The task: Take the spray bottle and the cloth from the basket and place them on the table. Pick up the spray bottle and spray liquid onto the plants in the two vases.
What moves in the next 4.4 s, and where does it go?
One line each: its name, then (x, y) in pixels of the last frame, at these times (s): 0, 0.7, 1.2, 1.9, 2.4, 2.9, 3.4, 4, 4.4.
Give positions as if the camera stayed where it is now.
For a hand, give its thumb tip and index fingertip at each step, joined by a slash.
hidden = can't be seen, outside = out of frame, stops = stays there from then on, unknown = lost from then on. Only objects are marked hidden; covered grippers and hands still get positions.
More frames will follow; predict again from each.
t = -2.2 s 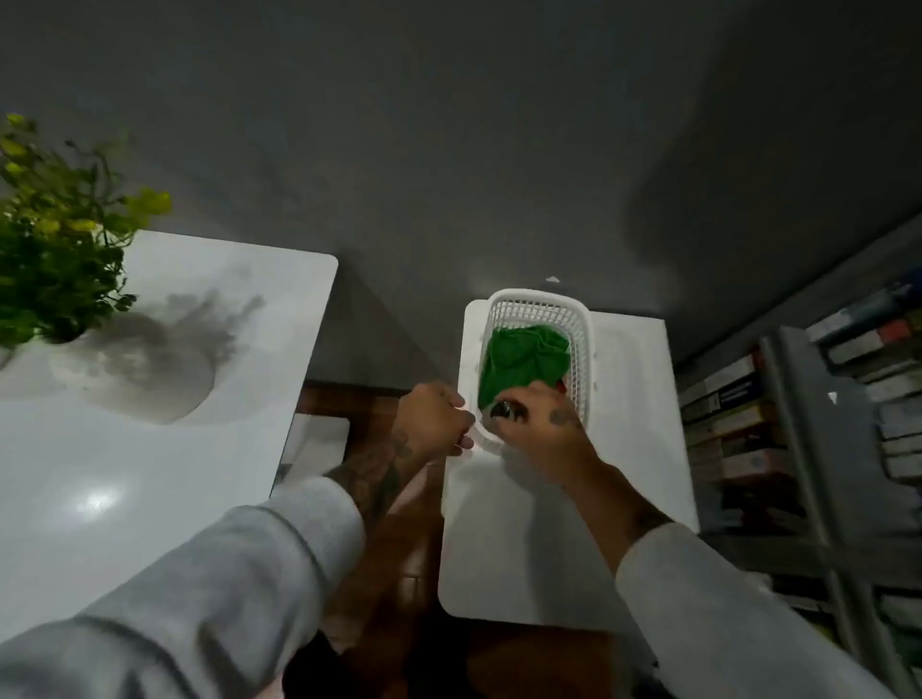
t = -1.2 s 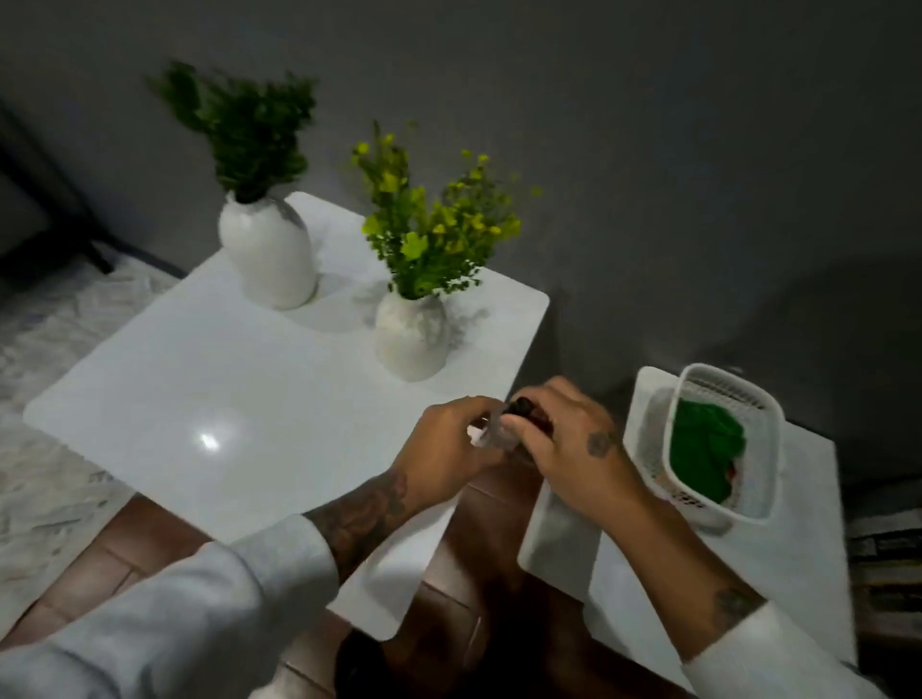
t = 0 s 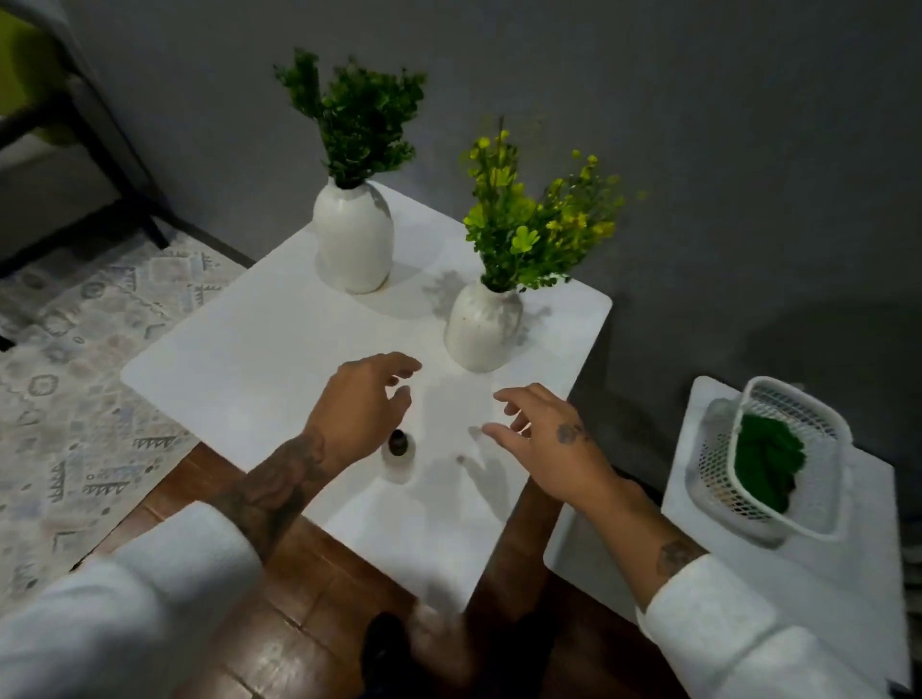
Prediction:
green cloth: (769, 460) (769, 460) (755, 445) (827, 425) (697, 408) (430, 351) (365, 379) (376, 414) (369, 422)
left hand: (405, 388)/(418, 365) (737, 460)/(734, 447) (731, 469)/(726, 439) (767, 446)/(742, 413) (710, 375)/(700, 399) (392, 320)/(407, 310) (313, 369)/(308, 343) (335, 402)/(334, 367) (366, 462)/(395, 433)
right hand: (485, 427)/(491, 396) (781, 475)/(782, 464) (737, 471)/(739, 458) (885, 405)/(890, 411) (766, 382)/(708, 373) (460, 343)/(458, 322) (407, 367)/(399, 355) (446, 409)/(437, 390) (387, 485)/(401, 440)

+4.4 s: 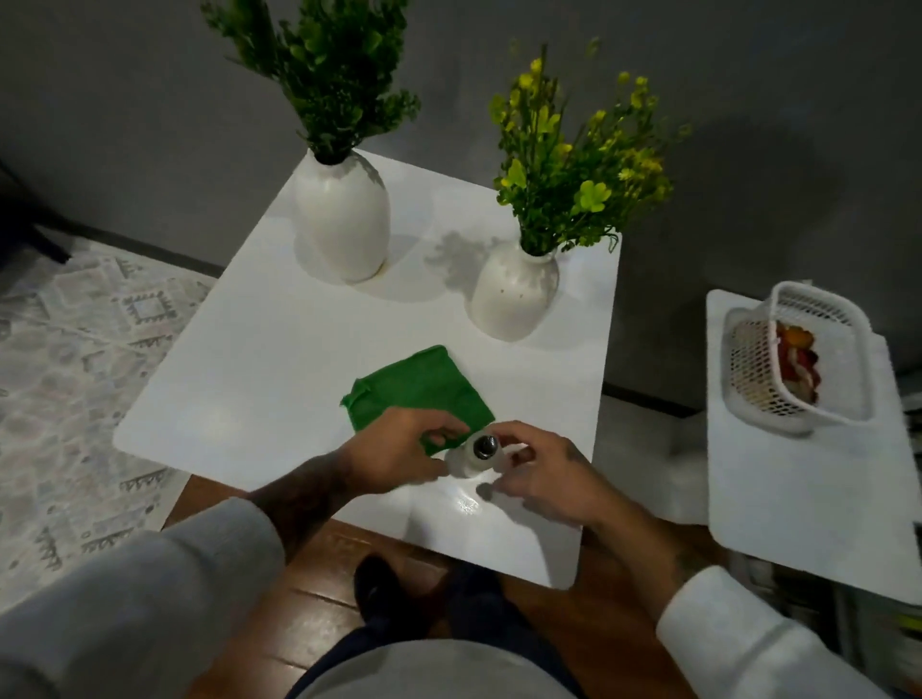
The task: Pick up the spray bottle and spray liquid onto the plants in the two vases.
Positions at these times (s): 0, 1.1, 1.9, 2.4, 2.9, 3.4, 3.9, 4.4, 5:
small clear spray bottle with black nozzle: (477, 454) (503, 362) (583, 356) (631, 326) (611, 318) (652, 313) (643, 315) (502, 281) (336, 217)
left hand: (449, 471)/(468, 432) (514, 417)/(493, 356) (596, 396)/(571, 354) (532, 267)/(515, 248) (548, 261)/(532, 240) (546, 261)/(532, 233) (549, 263)/(534, 228) (401, 229)/(395, 218) (307, 152)/(309, 132)
right hand: (486, 492)/(482, 440) (505, 358)/(502, 342) (593, 329)/(614, 298) (609, 335)/(645, 267) (590, 326)/(614, 267) (624, 328)/(649, 256) (613, 328)/(642, 256) (479, 301)/(486, 215) (334, 237)/(317, 155)

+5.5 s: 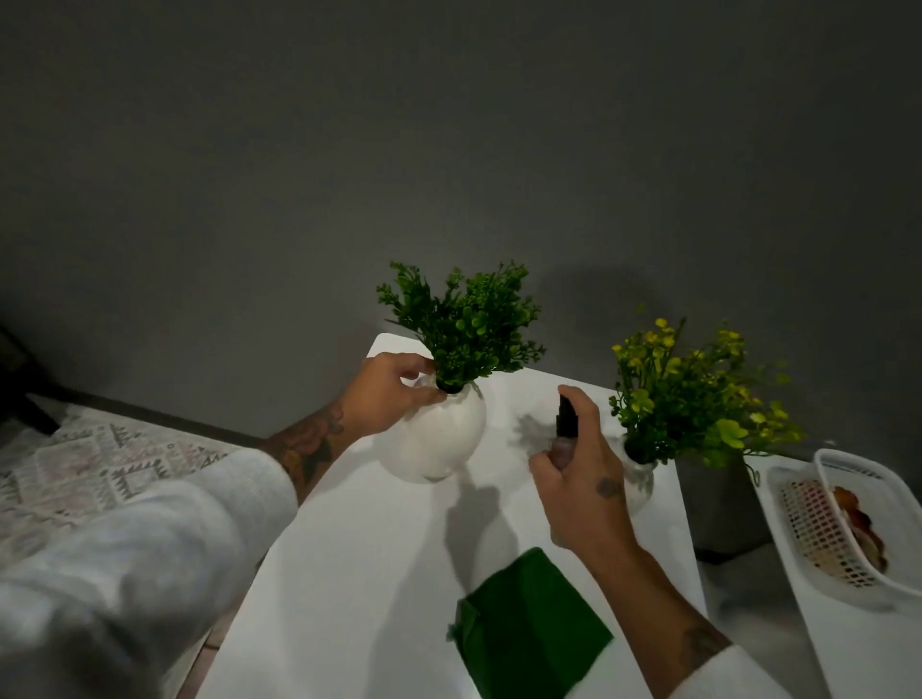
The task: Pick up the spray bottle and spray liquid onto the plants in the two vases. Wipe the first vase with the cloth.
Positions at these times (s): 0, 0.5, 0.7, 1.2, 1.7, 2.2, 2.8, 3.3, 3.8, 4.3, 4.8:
small clear spray bottle with black nozzle: (563, 445) (542, 473) (503, 495) (513, 521) (452, 541) (338, 578) (296, 599) stops
green cloth: (529, 625) (529, 625) (529, 625) (529, 625) (529, 625) (529, 625) (529, 625) (529, 625) (527, 641) (532, 602) (530, 499)
left hand: (446, 392)/(442, 372) (444, 395)/(437, 373) (445, 395)/(438, 371) (439, 397)/(436, 371) (399, 490)/(400, 464) (313, 589)/(317, 547) (271, 627)/(276, 574) (350, 509)/(367, 491) (496, 620)/(490, 584) (495, 593)/(499, 565) (500, 502)/(494, 464)
right hand: (541, 453)/(557, 390) (520, 483)/(536, 415) (484, 506)/(484, 436) (492, 529)/(496, 461) (429, 565)/(432, 501) (313, 614)/(318, 562) (280, 629)/(277, 579) (501, 553)/(504, 526) (562, 624)/(579, 599) (556, 567)/(565, 581) (549, 471)/(549, 474)

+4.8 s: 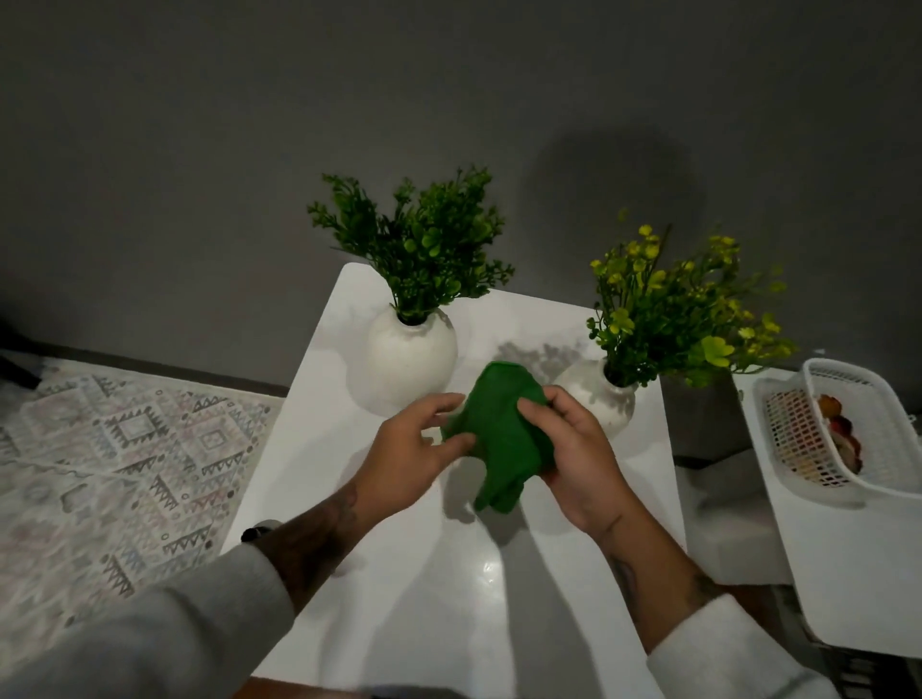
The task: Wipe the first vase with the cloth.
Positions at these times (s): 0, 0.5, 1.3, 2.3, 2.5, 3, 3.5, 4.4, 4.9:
green cloth: (501, 431) (558, 366) (559, 369) (582, 361) (568, 371) (531, 318) (493, 326) (491, 317) (480, 374)
left hand: (470, 436)/(464, 398) (400, 326)/(390, 303) (486, 338)/(524, 363) (546, 393)/(557, 375) (521, 417)/(541, 384) (392, 322)/(357, 289) (434, 329)/(410, 298) stops
right hand: (519, 403)/(518, 406) (521, 363)/(534, 359) (522, 363)/(526, 363) (559, 363)/(505, 375) (535, 355)/(508, 362) (491, 333)/(488, 284) (467, 371)/(461, 316) (461, 361)/(446, 307) (467, 408)/(453, 363)

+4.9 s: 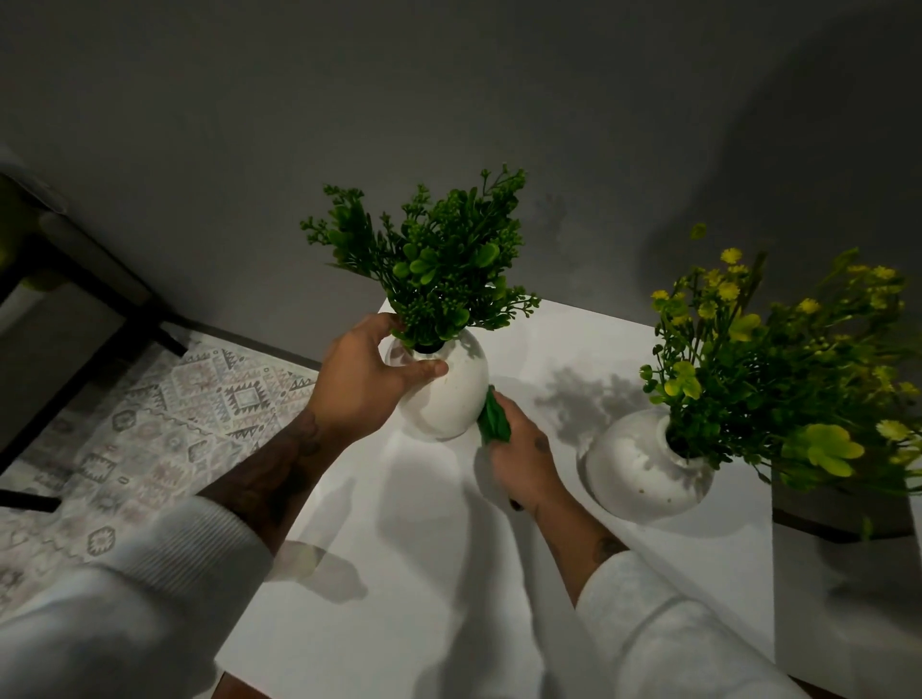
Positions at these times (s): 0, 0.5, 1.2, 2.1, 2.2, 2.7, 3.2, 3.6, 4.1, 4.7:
green cloth: (494, 419) (490, 366) (493, 414) (487, 386) (496, 392) (500, 402) (485, 377) (485, 430) (463, 359) (481, 434)
left hand: (446, 358)/(423, 324) (447, 361)/(424, 330) (445, 357)/(420, 328) (445, 362)/(420, 333) (445, 361)/(421, 332) (447, 362)/(424, 326) (442, 356)/(408, 325) stops
right hand: (497, 446)/(489, 390) (491, 391)/(476, 332) (492, 437)/(485, 384) (492, 422)/(488, 351) (495, 425)/(498, 360) (496, 413)/(489, 367) (486, 415)/(472, 348) (489, 448)/(475, 398) (474, 385)/(444, 329) (491, 452)/(472, 400)

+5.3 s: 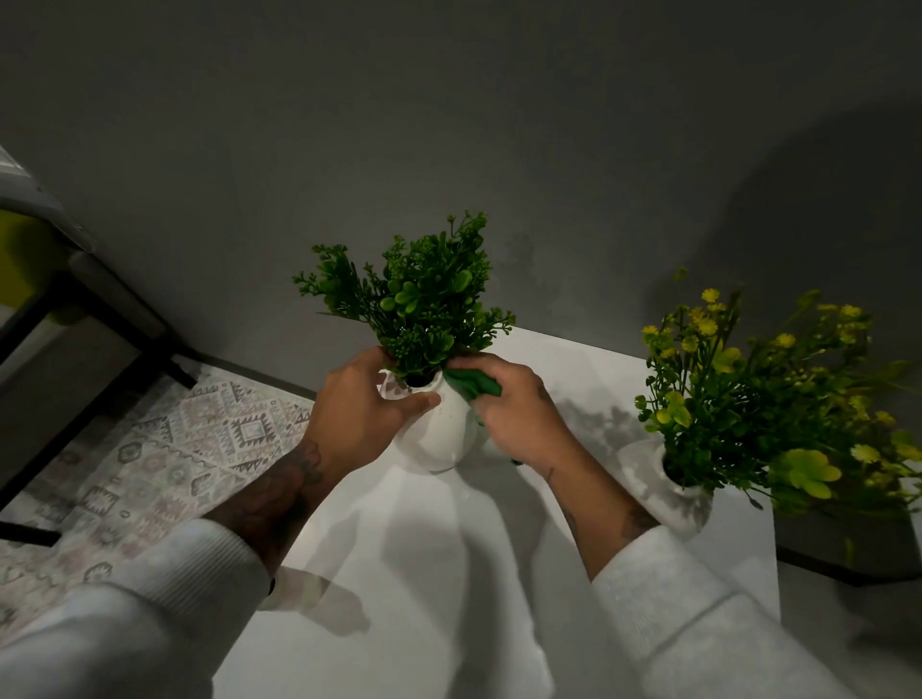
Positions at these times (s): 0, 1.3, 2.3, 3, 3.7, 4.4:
green cloth: (473, 383) (493, 424) (456, 405) (453, 387) (447, 405) (476, 455)
right hand: (486, 406)/(447, 361) (499, 447)/(482, 390) (477, 442)/(446, 383) (473, 413)/(443, 357) (458, 425)/(442, 376) (481, 463)/(466, 420)

